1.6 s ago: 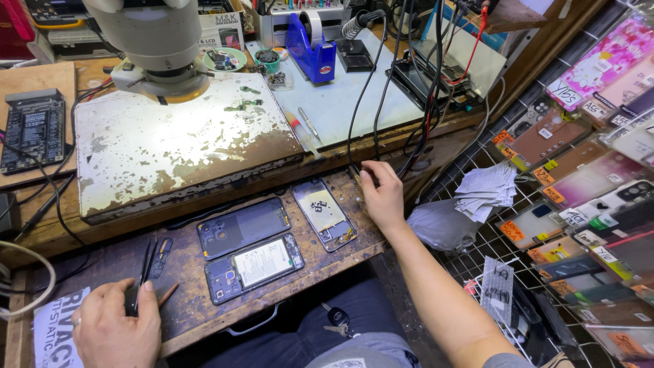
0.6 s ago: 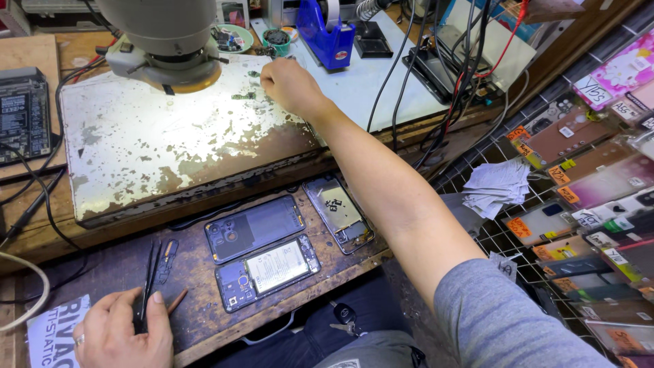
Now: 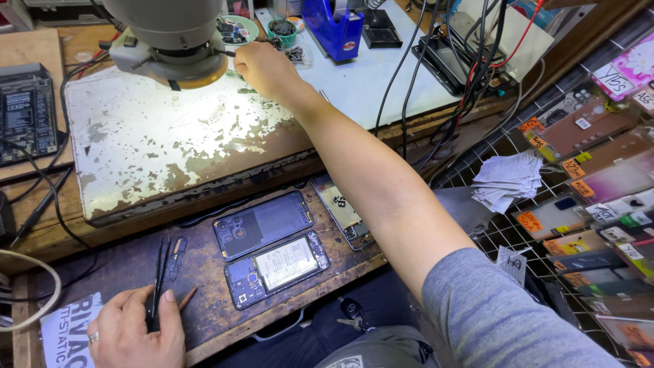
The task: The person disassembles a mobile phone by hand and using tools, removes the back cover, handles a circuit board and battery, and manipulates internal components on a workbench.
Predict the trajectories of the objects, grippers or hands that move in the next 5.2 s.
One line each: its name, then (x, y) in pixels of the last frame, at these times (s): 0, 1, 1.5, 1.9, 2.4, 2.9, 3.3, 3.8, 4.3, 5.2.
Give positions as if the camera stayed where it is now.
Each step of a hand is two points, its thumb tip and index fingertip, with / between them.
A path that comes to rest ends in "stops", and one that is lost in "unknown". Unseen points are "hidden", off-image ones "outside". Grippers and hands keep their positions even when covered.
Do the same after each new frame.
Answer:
small green circuit board: (264, 67) (264, 67) (264, 67) (264, 67) (264, 67) (248, 49) (234, 33) hidden hidden (267, 224)
left hand: (167, 296)/(150, 294) (166, 295)/(150, 294) (169, 300)/(151, 296) (170, 299)/(152, 294) (170, 299)/(152, 294) (172, 302)/(152, 295) (172, 299)/(154, 293) (173, 299)/(154, 293) (172, 299)/(154, 294) (257, 238)/(250, 225)
right hand: (241, 64)/(245, 70) (256, 89)/(255, 85) (248, 92)/(247, 87) (248, 93)/(243, 85) (263, 58)/(268, 59) (264, 64)/(263, 61) (241, 35)/(239, 28) (235, 60)/(234, 53) (240, 64)/(238, 60) (282, 213)/(275, 202)

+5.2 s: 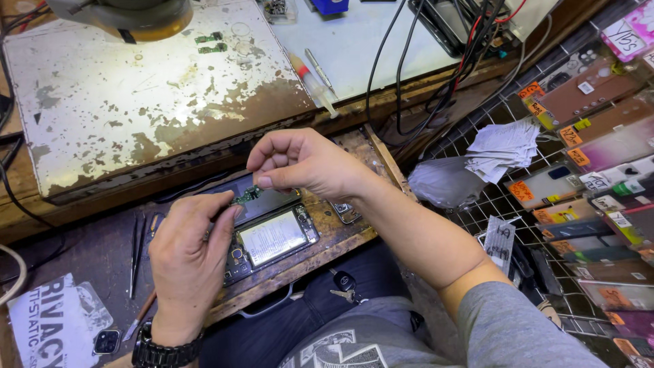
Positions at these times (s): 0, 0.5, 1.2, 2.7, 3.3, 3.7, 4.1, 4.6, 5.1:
small green circuit board: (246, 195) (254, 199) (219, 23) (195, 26) stops
small green circuit board: (208, 38) (208, 38) (208, 38) (190, 94) (234, 212) (240, 209) (235, 210) (193, 23) (191, 39)
left hand: (236, 210)/(227, 197) (240, 212)/(233, 200) (194, 226)/(182, 212) (191, 227)/(178, 214) (230, 221)/(216, 208) (234, 219)/(219, 207) (230, 221)/(213, 204) (215, 236)/(202, 222) (218, 236)/(207, 221)
right hand: (263, 182)/(255, 169) (274, 191)/(264, 181) (235, 19)/(236, 14) (215, 94)/(217, 85) (257, 212)/(251, 164) (262, 216)/(258, 159) (257, 209)/(248, 186) (201, 21)/(202, 8) (219, 42)/(222, 41)

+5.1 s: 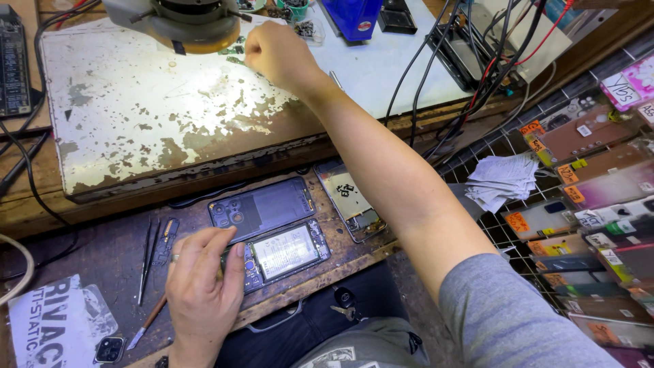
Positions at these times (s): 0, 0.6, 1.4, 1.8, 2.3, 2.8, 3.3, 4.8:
small green circuit board: (236, 61) (230, 53) (246, 214) (248, 216) (252, 221) (253, 221) (252, 226) (259, 225)
left hand: (239, 247)/(230, 231) (235, 247)/(230, 235) (230, 218)/(229, 206) (230, 219)/(226, 210) (238, 222)/(232, 214) (234, 223)/(230, 214) (222, 223)/(226, 212) (254, 236)/(247, 222)
right hand: (249, 58)/(252, 58) (249, 47)/(248, 46) (258, 216)/(257, 197) (258, 224)/(252, 202) (257, 205)/(256, 211) (268, 218)/(261, 205) (264, 229)/(255, 214) (271, 229)/(262, 213)

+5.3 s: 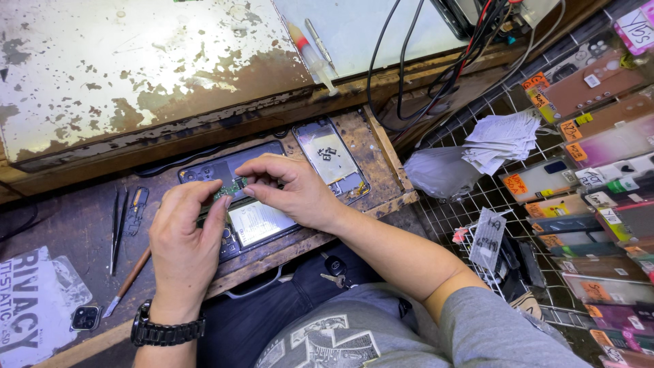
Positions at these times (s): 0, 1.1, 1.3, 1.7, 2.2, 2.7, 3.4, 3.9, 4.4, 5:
opened phone body with battery: (252, 224) (252, 224) (252, 224) (252, 224) (252, 224) (267, 220) (260, 207) stops
small green circuit board: (230, 188) (318, 190) (303, 197) (298, 200) (296, 201) (290, 201) (280, 179) stops
left hand: (226, 198)/(216, 185) (280, 231)/(270, 210) (285, 237)/(274, 210) (288, 244)/(273, 208) (286, 243)/(274, 207) (280, 241)/(259, 211) (284, 225)/(253, 211) (284, 221)/(253, 209) stops
right hand: (248, 192)/(238, 175) (325, 186)/(313, 176) (309, 193)/(297, 181) (302, 191)/(295, 180) (300, 193)/(296, 181) (298, 199)/(294, 187) (291, 182)/(292, 179) (289, 178)/(296, 182) stops

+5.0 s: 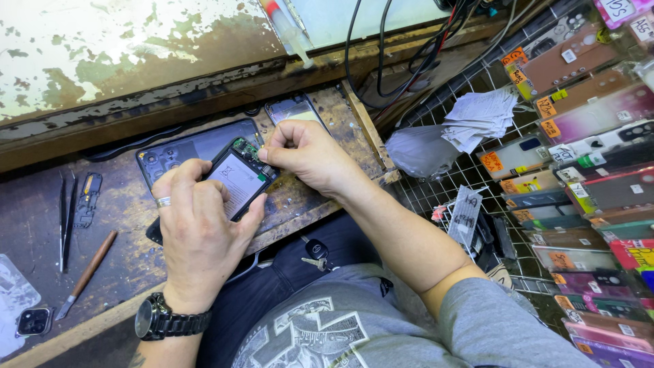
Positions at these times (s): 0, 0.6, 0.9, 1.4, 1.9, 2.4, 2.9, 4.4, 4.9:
opened phone body with battery: (229, 185) (227, 187) (228, 187) (225, 185) (235, 186) (256, 220) (258, 220) (261, 227) (259, 227)
small green circuit board: (252, 155) (251, 158) (251, 157) (245, 155) (234, 128) (239, 164) (243, 169) (253, 180) (254, 181)
left hand: (258, 201)/(220, 189) (256, 201)/(218, 193) (257, 202)/(219, 194) (258, 198)/(215, 183) (227, 175)/(203, 136) (238, 200)/(217, 159) (243, 207)/(218, 164) (248, 217)/(225, 179) (248, 220)/(230, 180)
right hand: (261, 153)/(273, 157) (261, 155)/(261, 151) (257, 158)/(250, 150) (254, 155)/(246, 147) (248, 124)/(237, 115) (258, 158)/(241, 154) (253, 176)/(238, 157) (246, 192)/(240, 177) (250, 192)/(238, 178)

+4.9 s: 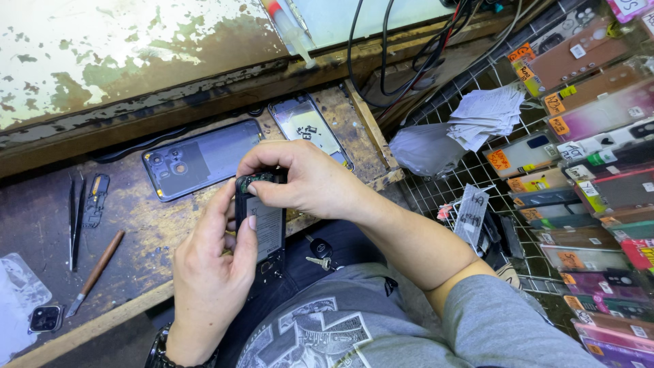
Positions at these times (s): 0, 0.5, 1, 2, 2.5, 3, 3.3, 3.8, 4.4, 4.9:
opened phone body with battery: (263, 227) (259, 231) (261, 234) (262, 232) (253, 237) (260, 245) (255, 244) (256, 249) (258, 252) (265, 251)
small green circuit board: (257, 181) (247, 186) (248, 188) (250, 186) (242, 194) (245, 214) (245, 216) (245, 218) (245, 221) (247, 205)
left hand: (251, 220)/(233, 179) (246, 220)/(228, 179) (248, 223)/(234, 182) (247, 223)/(234, 187) (233, 222)/(221, 189) (234, 226)/(233, 215) (236, 242)/(228, 231) (241, 247)/(229, 234) (232, 235)/(229, 219) (245, 237)/(220, 195)
right hand: (253, 191)/(242, 177) (251, 194)/(238, 178) (253, 195)/(243, 179) (252, 193)/(245, 181) (274, 193)/(256, 177) (280, 212)/(264, 196) (285, 228)/(273, 215) (290, 231)/(278, 219) (283, 220)/(267, 200) (276, 197)/(265, 181)

